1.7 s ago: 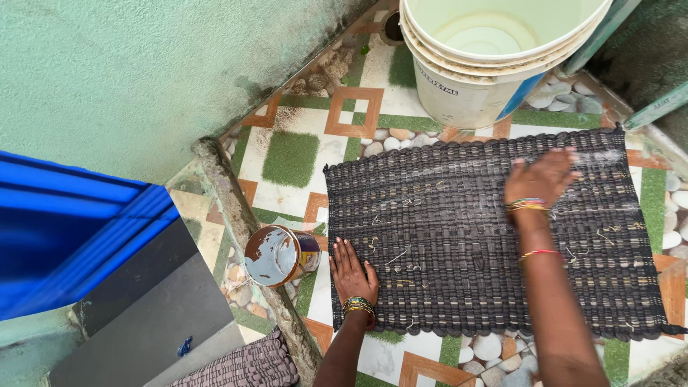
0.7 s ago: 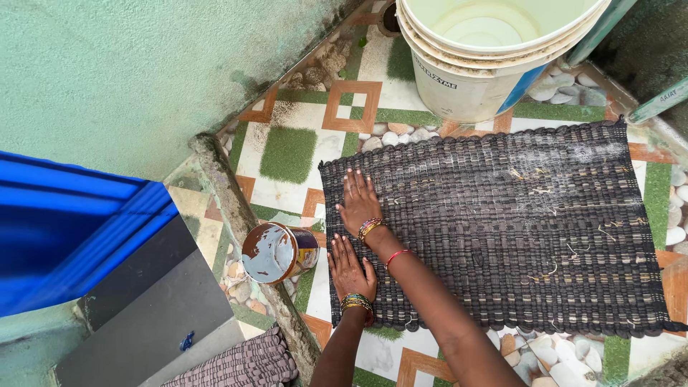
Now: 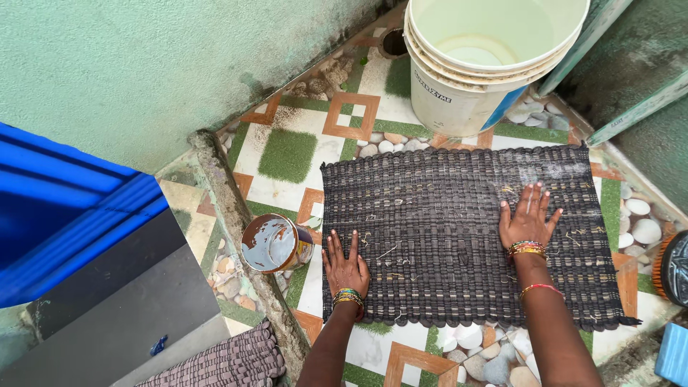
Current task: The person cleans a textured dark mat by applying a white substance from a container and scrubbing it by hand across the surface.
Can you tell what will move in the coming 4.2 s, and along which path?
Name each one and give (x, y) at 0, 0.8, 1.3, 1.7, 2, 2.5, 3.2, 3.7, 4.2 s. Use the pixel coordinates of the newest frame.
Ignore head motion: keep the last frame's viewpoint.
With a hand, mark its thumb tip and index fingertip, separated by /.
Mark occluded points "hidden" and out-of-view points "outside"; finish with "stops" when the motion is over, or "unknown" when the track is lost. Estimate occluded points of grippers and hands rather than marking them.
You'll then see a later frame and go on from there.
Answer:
left hand: (358, 258)/(353, 230) (426, 206)/(427, 179) (388, 168)/(354, 159) (466, 187)/(455, 156) (369, 174)/(348, 152) (509, 205)/(503, 171) (457, 177)/(427, 153) (412, 177)/(390, 153) (374, 199)/(347, 180)
right hand: (506, 203)/(532, 185) (511, 218)/(537, 202) (511, 218)/(537, 201) (511, 217)/(538, 201) (511, 218)/(539, 202) (511, 219)/(539, 203) (511, 218)/(539, 202) (514, 218)/(540, 201) (412, 214)/(419, 185)

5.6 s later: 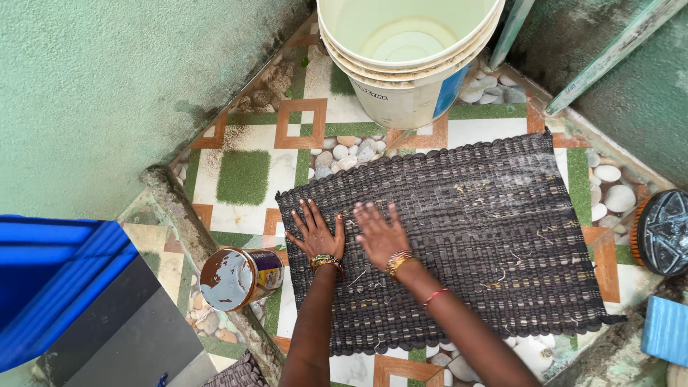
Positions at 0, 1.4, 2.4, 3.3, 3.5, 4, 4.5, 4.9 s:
dark woven mat: (435, 244) (431, 226) (431, 225) (428, 231) (430, 240) (433, 256) (435, 239) (435, 239)
left hand: (339, 217)/(309, 201) (347, 240)/(319, 217) (337, 239)/(317, 217) (339, 241)/(326, 218) (340, 253)/(326, 230) (335, 246)/(309, 233) (321, 249)/(302, 230) (321, 249)/(302, 230)
right hand: (361, 234)/(363, 207) (463, 170)/(490, 148) (361, 238)/(366, 210) (455, 204)/(471, 178) (453, 208)/(467, 181) (432, 208)/(460, 192) (491, 160)/(510, 134) (337, 233)/(329, 207)

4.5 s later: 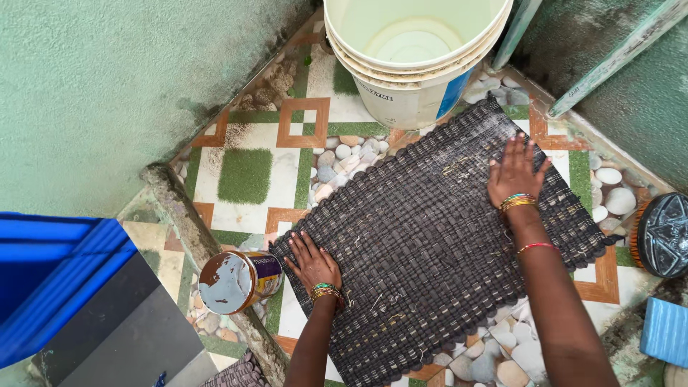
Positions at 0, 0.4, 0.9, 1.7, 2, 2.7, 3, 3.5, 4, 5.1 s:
dark woven mat: (433, 241) (434, 240) (436, 237) (437, 235) (442, 231) (441, 229) (437, 235) (439, 236) (438, 243) (436, 247)
left hand: (320, 249)/(301, 231) (320, 250)/(301, 231) (320, 249)/(300, 229) (319, 249)/(299, 229) (320, 248)/(301, 227) (320, 248)/(300, 228) (321, 248)/(301, 228) (321, 249)/(302, 229) (322, 251)/(302, 230) (337, 240)/(315, 224)
right hand: (490, 162)/(509, 136) (335, 234)/(328, 208) (359, 209)/(363, 181) (338, 234)/(326, 208) (484, 122)/(498, 96) (476, 120)/(490, 95) (336, 241)/(328, 214) (425, 160)/(449, 135) (538, 164)/(560, 142) (345, 233)/(350, 204)

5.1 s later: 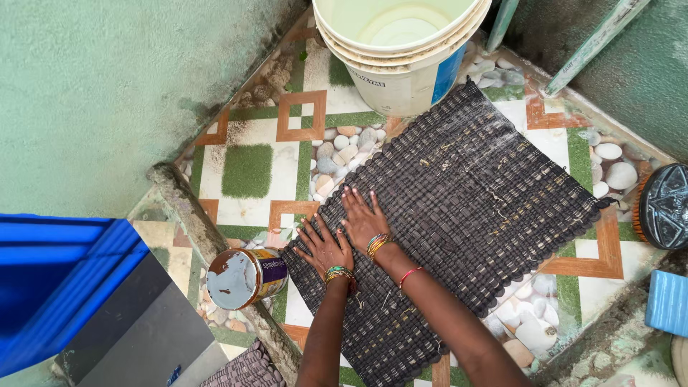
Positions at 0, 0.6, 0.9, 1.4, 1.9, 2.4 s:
dark woven mat: (435, 230) (439, 232) (426, 243) (416, 228) stops
small brown paint tub: (246, 276) (246, 276) (246, 276) (246, 274) (305, 293) (292, 302)
left hand: (338, 229)/(315, 214) (341, 228)/(317, 214) (327, 259)/(312, 251) (249, 306)/(248, 295) (334, 327)/(333, 318) (291, 330)/(296, 323)
right hand: (345, 221)/(349, 193) (433, 200)/(453, 177) (427, 192)/(449, 165) (350, 264)/(353, 234) (383, 230)/(365, 235) (400, 235)/(397, 217)

